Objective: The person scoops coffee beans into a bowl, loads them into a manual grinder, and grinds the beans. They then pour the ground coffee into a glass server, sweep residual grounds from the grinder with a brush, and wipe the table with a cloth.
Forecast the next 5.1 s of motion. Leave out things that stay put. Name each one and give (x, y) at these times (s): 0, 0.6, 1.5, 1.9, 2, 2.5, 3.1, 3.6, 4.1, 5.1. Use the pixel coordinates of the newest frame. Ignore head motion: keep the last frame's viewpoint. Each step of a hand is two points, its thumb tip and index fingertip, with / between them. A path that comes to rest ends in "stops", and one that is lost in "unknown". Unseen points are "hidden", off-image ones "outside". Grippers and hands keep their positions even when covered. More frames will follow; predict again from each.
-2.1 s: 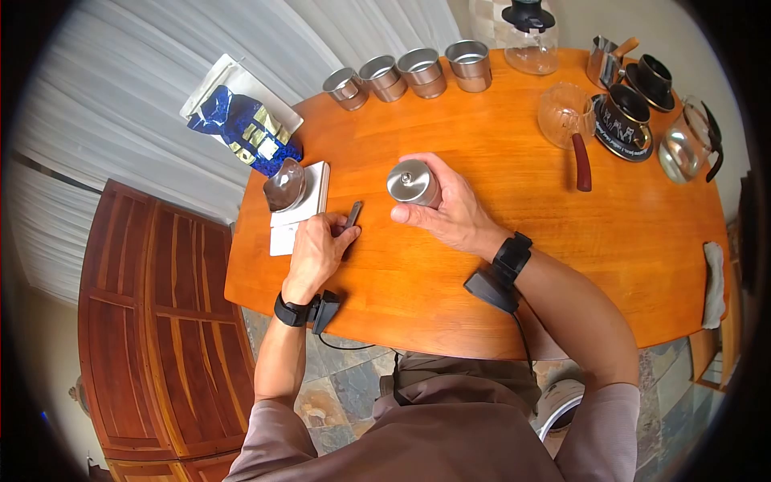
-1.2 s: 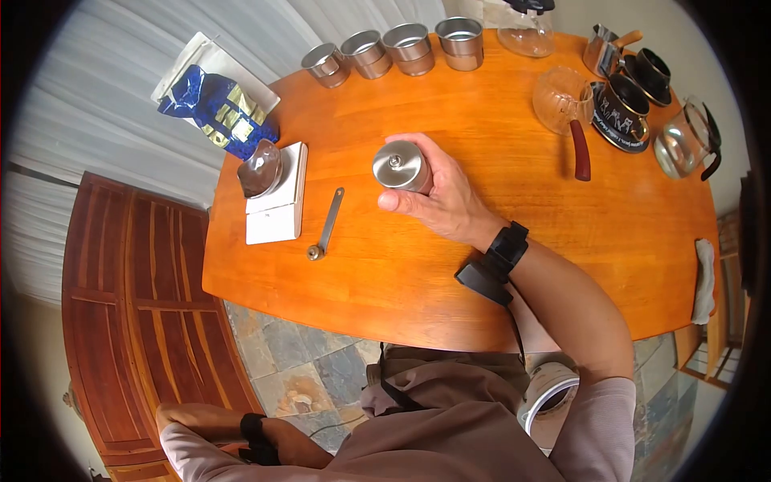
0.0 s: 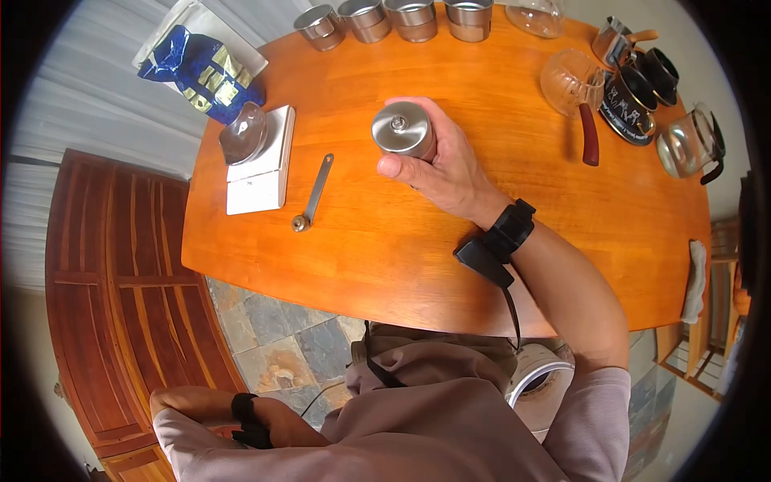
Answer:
steel grinder body with brown sleeve: (404, 130) (405, 134) (408, 133) (406, 133) (406, 131) (410, 135) (380, 157) (382, 165) (375, 172) (403, 153)
steel grinder catch cup: hidden (408, 185) (403, 183) (403, 183) (403, 182) (420, 174) (410, 175) (403, 174) (391, 180) (417, 158)
left hand: (299, 480)/(314, 478) outside/(322, 480) outside outside outside (396, 236)/(366, 221) (380, 198)/(390, 141) (370, 161)/(378, 140) (351, 196)/(344, 177) (376, 153)/(394, 128)
right hand: (376, 166)/(387, 114) (378, 161)/(384, 124) (383, 151)/(388, 119) (385, 159)/(390, 119) (391, 162)/(390, 116) (438, 83)/(389, 107) (404, 210)/(394, 178) (405, 199)/(400, 175) (403, 196)/(398, 171) (416, 184)/(424, 167)

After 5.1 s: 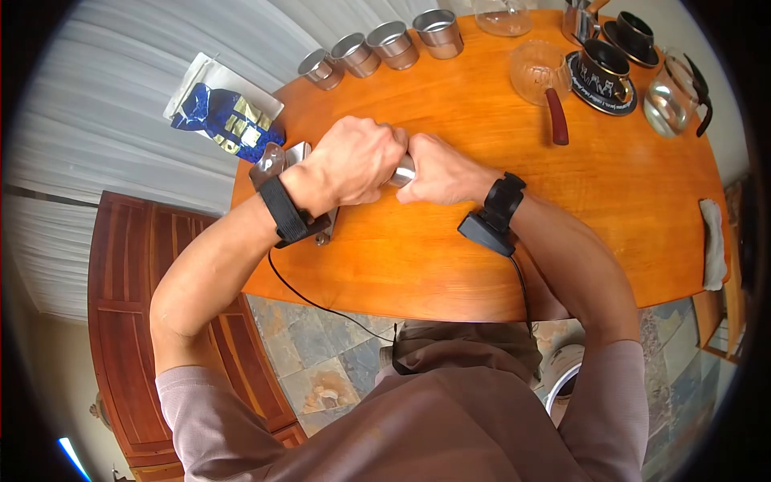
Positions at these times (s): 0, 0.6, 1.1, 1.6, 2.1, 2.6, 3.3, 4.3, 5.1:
steel grinder body with brown sleeve: (393, 169) (383, 177) (371, 193) (376, 175) (355, 174) (353, 170) (372, 163) (312, 166) (317, 169)
steel grinder catch cup: (406, 171) (398, 181) (392, 195) (407, 175) (399, 168) (398, 168) (404, 162) stops
left hand: (371, 171)/(381, 149) (364, 188)/(365, 162) (369, 223)/(351, 216) (374, 207)/(368, 177) (365, 207)/(370, 166) (365, 197)/(361, 157) (377, 188)/(365, 144) (322, 163)/(309, 155) (330, 165)/(306, 159)
right hand: (407, 193)/(415, 178) (399, 199)/(400, 175) (398, 202)/(392, 180) (395, 197)/(390, 171) (386, 197)/(386, 168) (386, 198)/(386, 168) (385, 196)/(382, 163) (386, 184)/(390, 158) (384, 187)/(388, 159)

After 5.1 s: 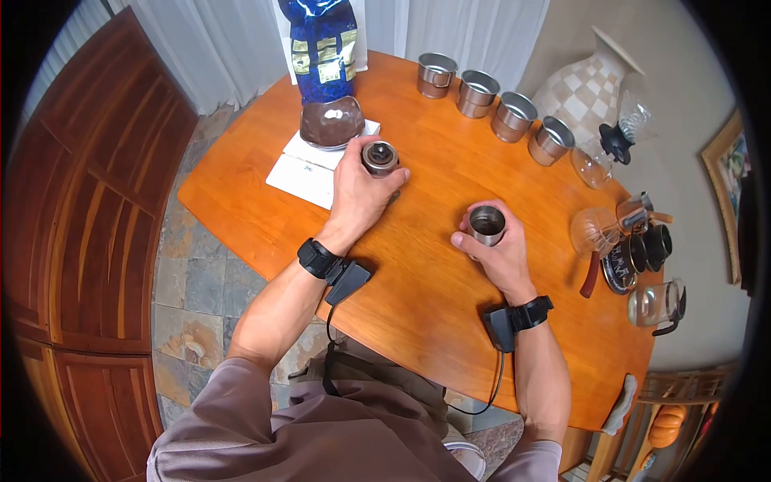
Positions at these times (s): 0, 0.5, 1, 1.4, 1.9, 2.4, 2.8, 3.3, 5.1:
steel grinder body with brown sleeve: (379, 160) (394, 169) stops
steel grinder catch cup: (485, 225) (485, 225) (488, 224) (497, 227) (480, 210) (485, 213) (486, 216) (483, 234) (474, 221)
glass server with red-brown handle: (595, 233) (595, 233) (595, 233) (595, 233) (595, 233) (594, 234) (572, 247) (528, 258) (528, 258)
left hand: (407, 173)/(383, 147) (408, 185)/(386, 149) (412, 177)/(402, 147) (496, 264)/(507, 221) (485, 237)/(489, 201) (494, 243)/(494, 209) (494, 245)/(494, 210) (483, 253)/(501, 218) (463, 228)/(494, 207)
right hand: (453, 237)/(469, 215) (453, 237)/(468, 218) (454, 232)/(471, 216) (478, 225)/(488, 189) (557, 224)/(589, 192) (610, 274)/(586, 278) (569, 296)/(557, 299) (579, 271)/(568, 275) (571, 274)/(567, 269)

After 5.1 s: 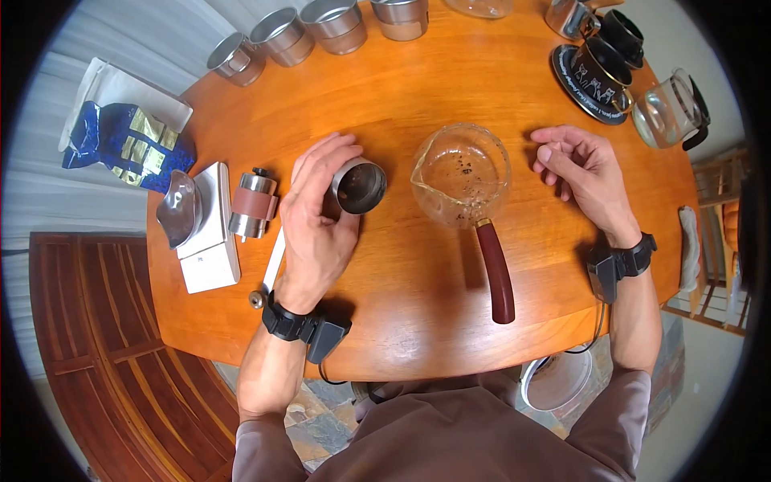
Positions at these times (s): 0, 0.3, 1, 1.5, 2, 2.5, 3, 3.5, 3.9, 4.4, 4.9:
steel grinder catch cup: (358, 187) (354, 186) (347, 179) (345, 177) (330, 169) (327, 161) (415, 150) (419, 149) (435, 147) (456, 145) (463, 146)
left hand: (356, 200)/(363, 155) (356, 188)/(353, 147) (367, 192)/(358, 149) (367, 188)/(352, 143) (361, 191)/(331, 139) (332, 196)/(326, 129) (427, 205)/(414, 120) (431, 192)/(416, 115) (439, 182)/(419, 115) (455, 183)/(453, 88) (464, 188)/(462, 92)

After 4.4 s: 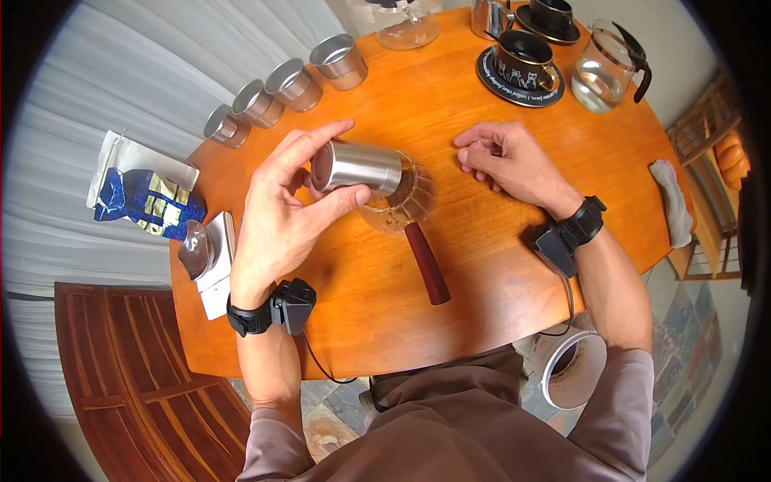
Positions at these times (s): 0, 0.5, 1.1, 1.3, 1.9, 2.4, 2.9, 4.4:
steel grinder catch cup: (358, 169) (366, 168) (372, 176) (367, 174) (351, 160) (307, 172) (321, 169) (313, 177)
wooden-handled brush: outside outside outside outside outside outside outside (275, 164)
left hand: (364, 196)/(348, 128) (376, 198)/(357, 129) (378, 199)/(361, 137) (376, 201)/(361, 137) (354, 177)/(337, 118) (275, 162)/(330, 141) (289, 159)/(335, 144) (292, 160)/(305, 169)
right hand: (463, 153)/(460, 154) (463, 154)/(459, 153) (466, 155)/(460, 153) (466, 155)/(460, 153) (465, 154)/(461, 153) (464, 152)/(460, 146) (491, 91)/(483, 83) (218, 74)/(314, 25)

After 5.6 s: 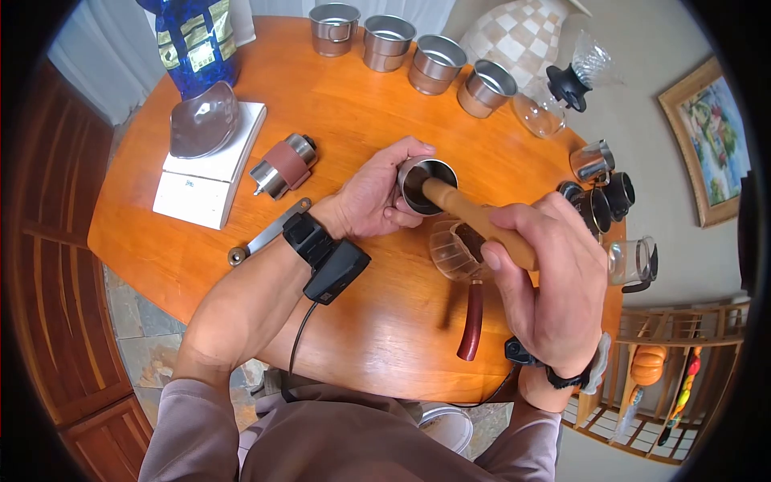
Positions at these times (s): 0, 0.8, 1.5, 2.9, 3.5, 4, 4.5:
wooden-handled brush: (472, 217) (488, 213) (493, 211) (493, 204) (477, 206) (482, 217) (473, 219)
right hand: (482, 249)/(496, 213) (486, 238)/(508, 206) (502, 231)/(525, 202) (495, 214)/(517, 200) (478, 236)/(498, 208) (487, 246)/(507, 214) (469, 244)/(487, 214)

